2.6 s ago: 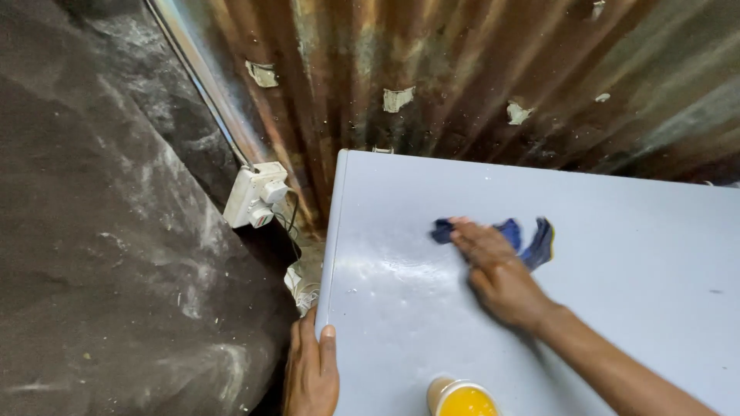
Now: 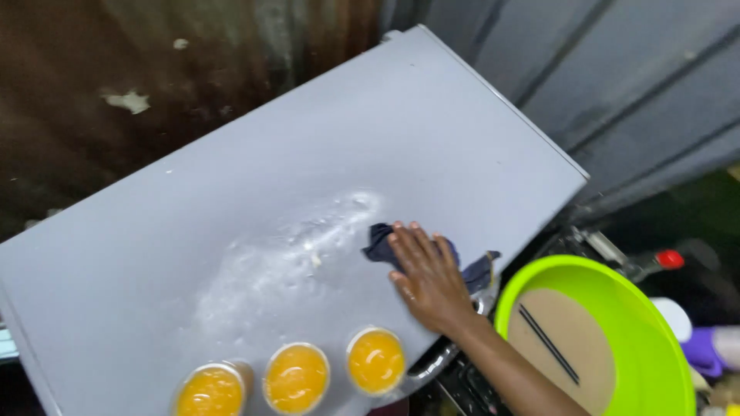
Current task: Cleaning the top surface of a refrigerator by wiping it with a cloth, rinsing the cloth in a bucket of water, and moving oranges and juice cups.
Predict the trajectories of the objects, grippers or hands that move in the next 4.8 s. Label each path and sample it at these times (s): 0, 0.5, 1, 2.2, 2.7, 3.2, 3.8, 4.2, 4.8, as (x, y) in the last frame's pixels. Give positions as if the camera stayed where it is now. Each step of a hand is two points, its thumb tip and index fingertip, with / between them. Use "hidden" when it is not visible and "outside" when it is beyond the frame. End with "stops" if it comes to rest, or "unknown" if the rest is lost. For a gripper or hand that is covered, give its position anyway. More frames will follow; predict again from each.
dark blue wiping cloth: (422, 250) (553, 333) (545, 351) (599, 352) (625, 367) (606, 348) (585, 365) (561, 358) (584, 374)
right hand: (392, 276)/(391, 236) (561, 326)/(566, 314) (553, 374)/(557, 350) (612, 349)/(601, 344) (626, 366)/(622, 363) (623, 346)/(615, 335) (627, 401)/(604, 339) (567, 357)/(567, 337) (576, 389)/(591, 384)

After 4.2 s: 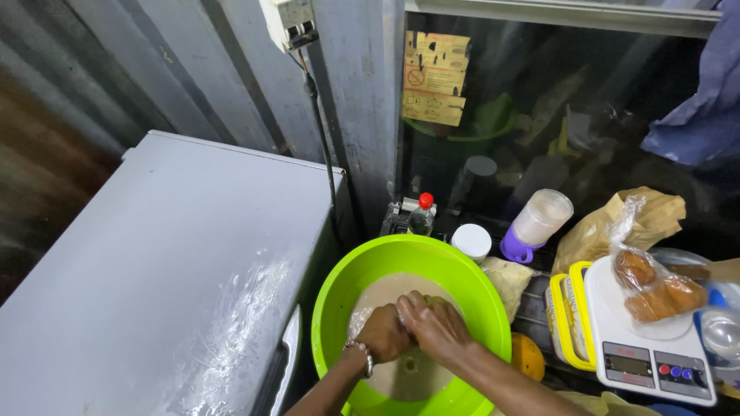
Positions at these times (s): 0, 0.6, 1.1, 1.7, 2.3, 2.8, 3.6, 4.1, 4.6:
dark blue wiping cloth: (405, 325) (414, 330) (410, 330) (405, 330) (416, 334) (400, 312) (413, 341) (424, 351) (426, 332)
left hand: (420, 336)/(416, 338) (411, 334)/(412, 325) (421, 339)/(414, 326) (406, 335)/(409, 343) (410, 325)/(411, 329) (416, 323)/(410, 333) (417, 355)/(416, 360) (415, 353)/(414, 351) (428, 354)/(410, 342)
right hand: (418, 317)/(406, 302) (406, 351)/(414, 338) (432, 332)/(398, 307) (414, 320)/(410, 321) (412, 362)/(405, 344) (441, 334)/(407, 298) (428, 339)/(420, 335) (425, 378)/(414, 363) (435, 338)/(438, 305)

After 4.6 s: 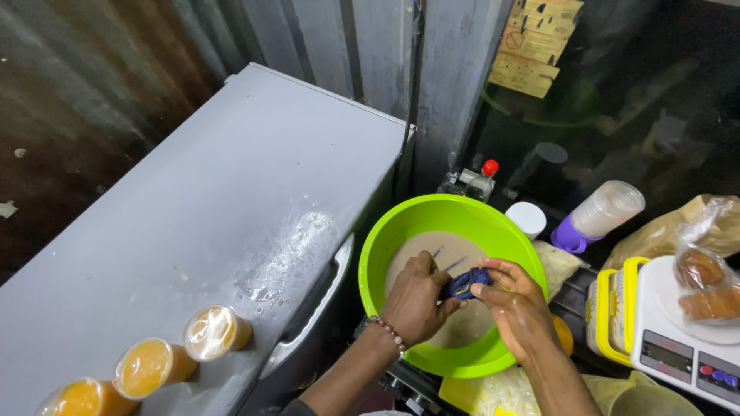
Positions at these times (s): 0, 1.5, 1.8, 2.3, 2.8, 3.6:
dark blue wiping cloth: (465, 284) (438, 256) (430, 267) (426, 252) (402, 256) (382, 232)
left hand: (462, 304)/(447, 292) (382, 215)/(393, 234) (349, 221)/(353, 229) (329, 206)/(325, 236) (330, 247)/(353, 233) (340, 221)/(336, 233)
right hand: (474, 289)/(483, 263) (484, 254)/(445, 230) (495, 251)/(487, 234) (504, 244)/(525, 203) (457, 268)/(443, 223) (413, 204)/(418, 217)

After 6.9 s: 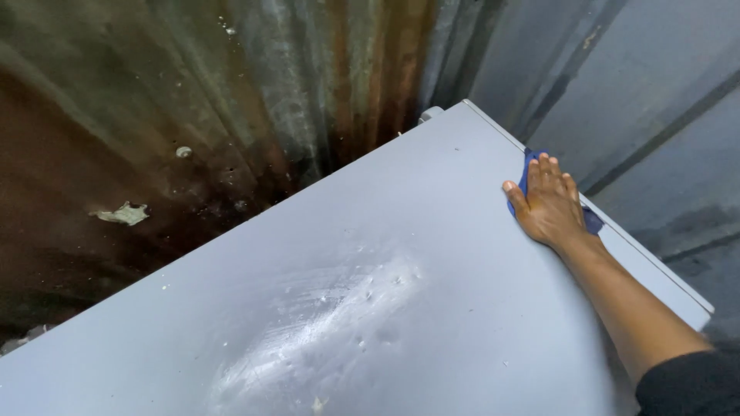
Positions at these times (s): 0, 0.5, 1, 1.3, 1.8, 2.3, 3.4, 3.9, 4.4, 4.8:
dark blue wiping cloth: (549, 194) (475, 127) (223, 306) (360, 354) outside (39, 382) (142, 362) (425, 365) outside outside
right hand: (507, 181)/(534, 166) (437, 129)/(457, 108) (184, 363)/(178, 300) (352, 406)/(321, 358) outside outside outside/(110, 352) (398, 406)/(398, 338) outside/(474, 393) outside

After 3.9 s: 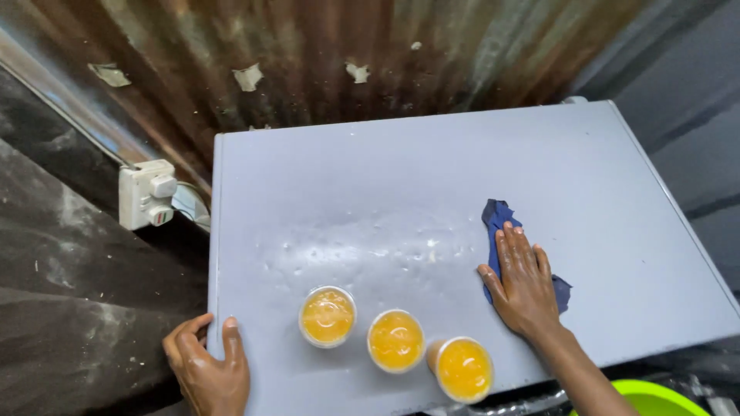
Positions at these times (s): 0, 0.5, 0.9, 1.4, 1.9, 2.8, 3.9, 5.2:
dark blue wiping cloth: (515, 252) (546, 313) (509, 351) (589, 343) (479, 400) (411, 401) (240, 287) (298, 368)
left hand: (230, 322)/(208, 320) (215, 336)/(196, 341) (217, 314)/(201, 318) (214, 347)/(197, 348) (221, 351)/(198, 352) (234, 362)/(212, 352) (117, 366)/(141, 320) outside/(312, 376)
right hand: (483, 269)/(499, 231) (503, 317)/(538, 288) (467, 381)/(500, 343) (555, 385)/(566, 353) (456, 412)/(465, 391) outside/(381, 409) (172, 342)/(208, 282) outside

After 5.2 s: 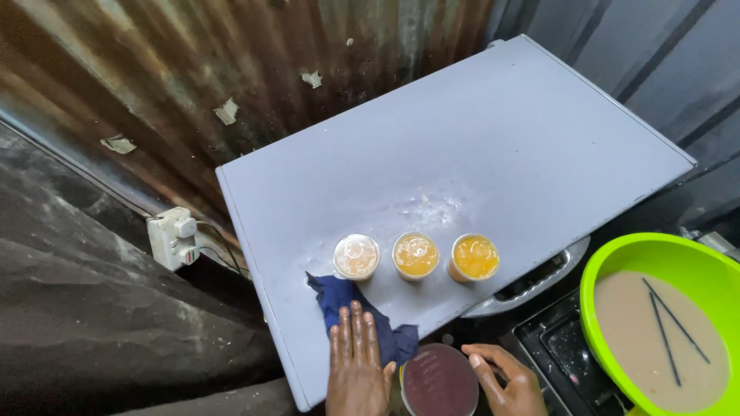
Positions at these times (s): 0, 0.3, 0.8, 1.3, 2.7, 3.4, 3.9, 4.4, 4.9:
dark blue wiping cloth: (356, 317) (438, 350) (621, 396) (667, 357) (731, 355) outside outside hidden hidden
left hand: (397, 363)/(369, 313) (449, 386)/(450, 353) (623, 361)/(637, 364) (656, 284)/(686, 294) outside outside unknown
right hand: (476, 357)/(463, 350) (499, 357)/(473, 351) (712, 346)/(674, 352) outside (703, 356)/(708, 353) outside outside outside (503, 296)/(518, 236)

